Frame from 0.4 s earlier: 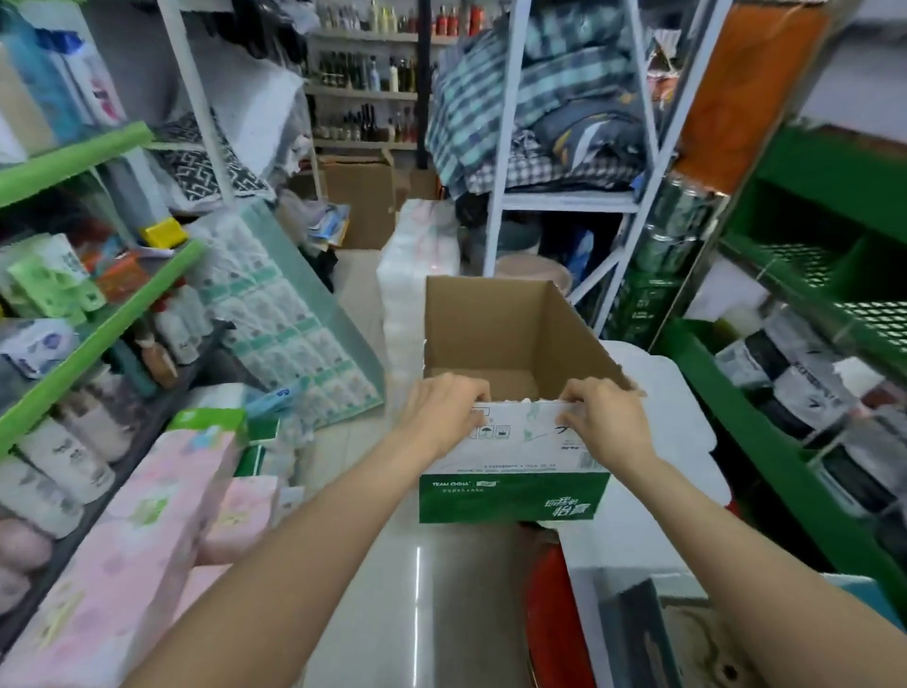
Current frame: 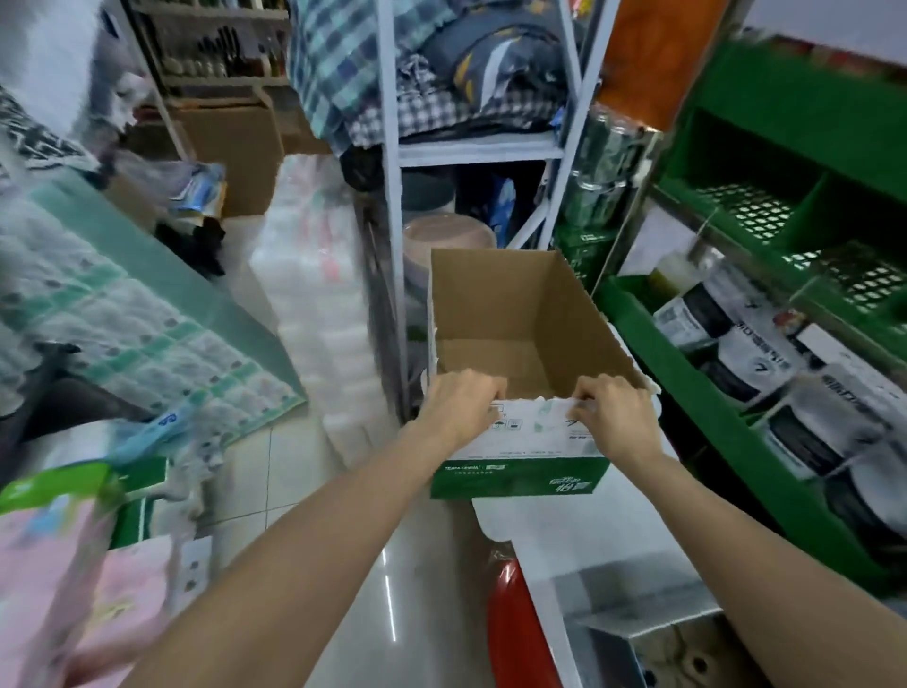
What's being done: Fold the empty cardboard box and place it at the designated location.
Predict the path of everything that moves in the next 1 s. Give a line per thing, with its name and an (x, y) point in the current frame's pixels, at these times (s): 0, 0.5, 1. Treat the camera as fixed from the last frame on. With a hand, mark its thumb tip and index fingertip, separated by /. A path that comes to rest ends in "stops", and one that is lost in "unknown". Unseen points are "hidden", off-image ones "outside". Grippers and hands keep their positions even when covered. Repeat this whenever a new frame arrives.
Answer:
open green and white cardboard box: (522, 372) (606, 373) (622, 365)
left hand: (500, 401)/(500, 395) (598, 415)/(598, 418) (624, 432)/(624, 438)
right hand: (576, 404)/(576, 403) (670, 415)/(656, 416) (688, 428)/(674, 428)

